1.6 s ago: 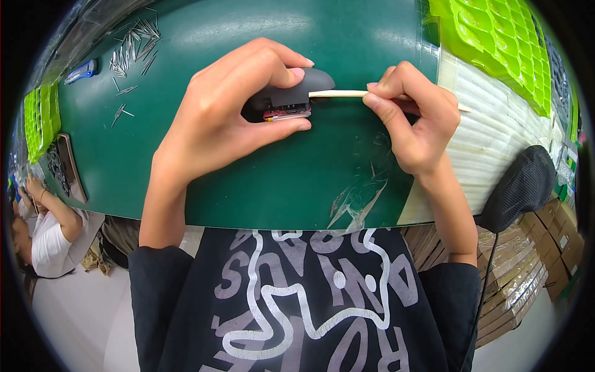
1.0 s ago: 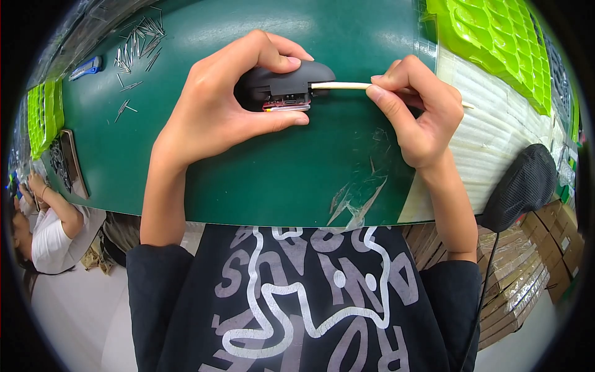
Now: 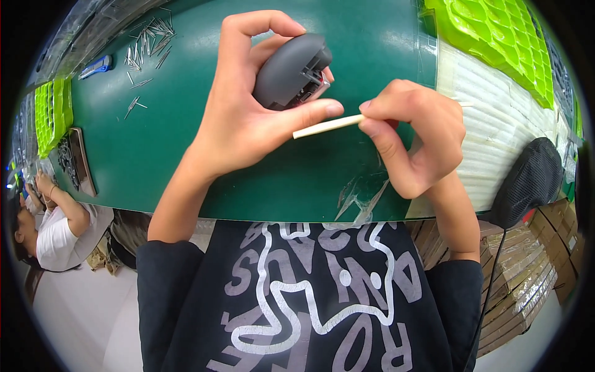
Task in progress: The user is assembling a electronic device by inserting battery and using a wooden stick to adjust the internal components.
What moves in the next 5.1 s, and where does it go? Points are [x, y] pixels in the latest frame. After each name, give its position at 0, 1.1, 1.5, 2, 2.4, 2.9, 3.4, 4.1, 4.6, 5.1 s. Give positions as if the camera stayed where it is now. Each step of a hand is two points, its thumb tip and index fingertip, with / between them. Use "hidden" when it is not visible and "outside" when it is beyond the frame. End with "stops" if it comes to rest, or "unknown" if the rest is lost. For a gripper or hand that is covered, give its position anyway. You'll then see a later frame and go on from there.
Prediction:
gray earbud case with lid and battery: [292, 73] [302, 114] [306, 121] [311, 125] [312, 127] [313, 130] [313, 130] [309, 126] [304, 116] hidden
thin wooden stick: [381, 115] [401, 102] [405, 107] [403, 110] [404, 108] [401, 111] [400, 113] [400, 111] [417, 100] [397, 61]
left hand: [332, 109]/[301, 15] [314, 145]/[318, 88] [315, 149]/[321, 97] [313, 152]/[327, 103] [312, 150]/[327, 106] [312, 152]/[328, 110] [312, 150]/[332, 114] [310, 150]/[325, 113] [319, 145]/[326, 99] unknown
right hand: [367, 116]/[379, 115] [380, 103]/[392, 105] [383, 109]/[395, 111] [384, 116]/[398, 117] [387, 113]/[397, 115] [383, 117]/[397, 120] [383, 119]/[395, 122] [382, 115]/[394, 118] [379, 104]/[394, 107] [366, 60]/[354, 44]

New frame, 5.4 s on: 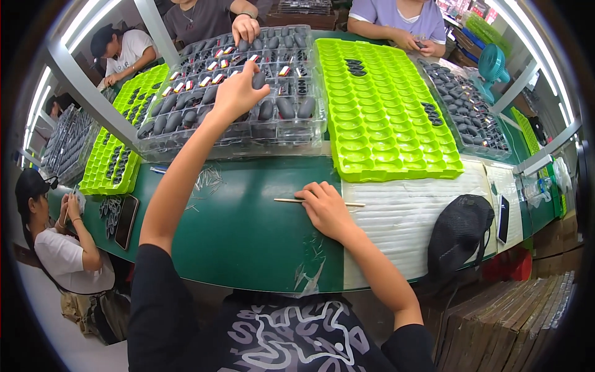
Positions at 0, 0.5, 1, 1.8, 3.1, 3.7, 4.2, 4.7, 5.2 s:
earbud case inner assembly with battery: [284, 72] [284, 72] [283, 69] [259, 216] [259, 204] [274, 215] [289, 196] [304, 186] [308, 184]
gray oval case lid: hidden hidden hidden hidden hidden [281, 200] [262, 188] [268, 196] [272, 203]
left hand: [268, 88]/[254, 72] [288, 84]/[272, 81] [276, 68]/[264, 72] [268, 237]/[265, 213] [268, 212]/[267, 200] [276, 193]/[295, 202] [244, 180]/[273, 180] [266, 199]/[270, 184] [260, 190]/[271, 194]
right hand: [307, 204]/[301, 196] [305, 203]/[298, 197] [311, 193]/[306, 183] [444, 130]/[445, 127] [449, 120]/[453, 112] [298, 207]/[277, 202] [287, 214]/[288, 188] [304, 198]/[305, 183] [308, 192]/[316, 177]

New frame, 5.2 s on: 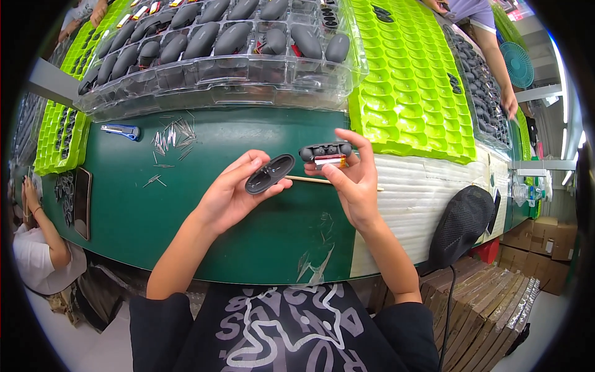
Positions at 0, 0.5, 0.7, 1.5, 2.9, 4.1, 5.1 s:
earbud case inner assembly with battery: [325, 154] [306, 177] [306, 179] [301, 187] [303, 165] [297, 169] [294, 176]
gray oval case lid: [270, 174] [277, 185] [276, 185] [282, 178] [284, 176] [272, 176] [275, 177]
left hand: [252, 156]/[267, 160] [262, 174]/[277, 167] [259, 176]/[274, 165] [283, 185]/[283, 157] [285, 187]/[279, 156] [287, 188]/[262, 157] [288, 189]/[268, 158]
right hand: [326, 167]/[335, 143] [299, 196]/[300, 153] [298, 197]/[296, 164] [293, 210]/[303, 172] [312, 174]/[309, 160] [303, 188]/[303, 156] [300, 189]/[298, 162]

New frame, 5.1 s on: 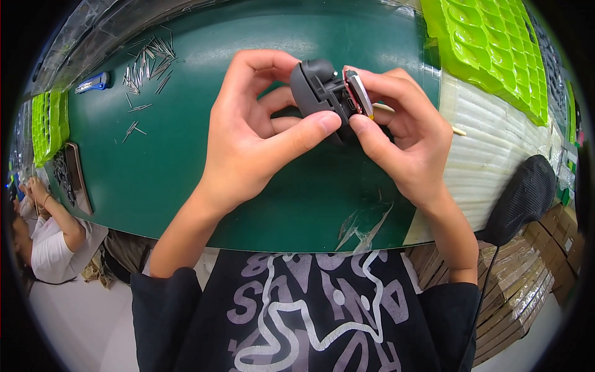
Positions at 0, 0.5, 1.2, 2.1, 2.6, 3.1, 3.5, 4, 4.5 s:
earbud case inner assembly with battery: [342, 97] [338, 99] [330, 97] [317, 62] [326, 58] [329, 66] [332, 72] [331, 144] [324, 145]
gray oval case lid: [310, 99] [311, 97] [315, 95] [305, 54] [315, 51] [320, 56] [325, 61] [330, 127] [323, 127]
small metal hinge pin: hidden hidden hidden hidden hidden hidden [395, 83] [359, 127] [347, 127]
left hand: [334, 121]/[294, 65] [330, 124]/[298, 71] [346, 133]/[326, 55] [340, 76]/[316, 39] [353, 79]/[324, 36] [337, 81]/[318, 39] [350, 104]/[339, 54] [329, 176]/[359, 130] [316, 174]/[345, 120]
right hand: [353, 120]/[351, 73] [348, 132]/[349, 80] [335, 138]/[345, 105] [156, 125]/[136, 120] [165, 101]/[147, 95] [136, 98]/[123, 85] [409, 74]/[397, 67] [387, 128]/[369, 120] [376, 128]/[367, 121]

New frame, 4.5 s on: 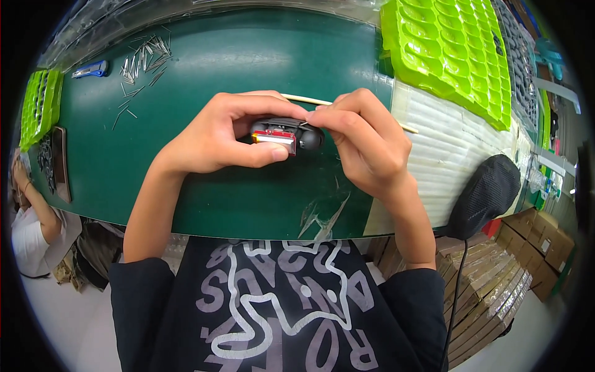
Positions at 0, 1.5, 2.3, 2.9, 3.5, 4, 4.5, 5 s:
thin wooden stick: [351, 110] [344, 108] [351, 102] [354, 101] [363, 108] [364, 110] [367, 106] [359, 111]
earbud case inner assembly with battery: [284, 139] [229, 79] [237, 91] [243, 99] [253, 114] [259, 117] [264, 111] [267, 113]
gray oval case lid: [284, 124] [228, 65] [238, 77] [244, 85] [254, 100] [263, 104] [268, 99] [272, 102]
small metal hinge pin: [303, 124] [249, 61] [262, 77] [271, 88] [281, 102] [287, 106] stops
left hand: [276, 161]/[303, 119] [225, 97]/[244, 56] unknown
right hand: [329, 126]/[319, 117] [311, 104]/[315, 97] [325, 96]/[331, 99] [326, 97]/[331, 98] [337, 104]/[343, 107] [340, 107]/[344, 109] [344, 104]/[348, 104] [334, 106]/[339, 107]

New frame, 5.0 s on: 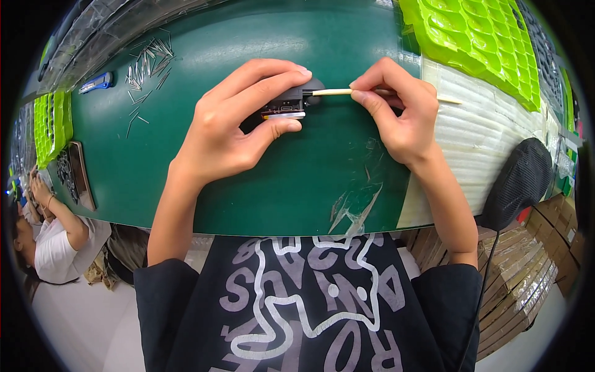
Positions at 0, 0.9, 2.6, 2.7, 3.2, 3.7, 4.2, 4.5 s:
thin wooden stick: [387, 93] [381, 97] [386, 95] [385, 95] [407, 83] [391, 97] [384, 104] [385, 104]
earbud case inner assembly with battery: [285, 103] [289, 110] [289, 102] [288, 101] [279, 98] [289, 120] [292, 129] [293, 129]
gray oval case lid: [289, 90] [293, 97] [290, 88] [289, 87] [281, 81] [289, 102] [295, 112] [295, 113]
left hand: [292, 124]/[304, 77] [292, 124]/[311, 81] [298, 119]/[308, 74] [297, 120]/[308, 73] [295, 116]/[295, 73] [297, 128]/[315, 73] [298, 133]/[318, 87] [298, 134]/[320, 89]
right hand: [359, 89]/[364, 90] [354, 94]/[359, 97] [356, 89]/[363, 94] [355, 89]/[364, 93] [381, 72]/[390, 73] [366, 92]/[375, 97] [370, 103]/[369, 98] [371, 104]/[369, 101]

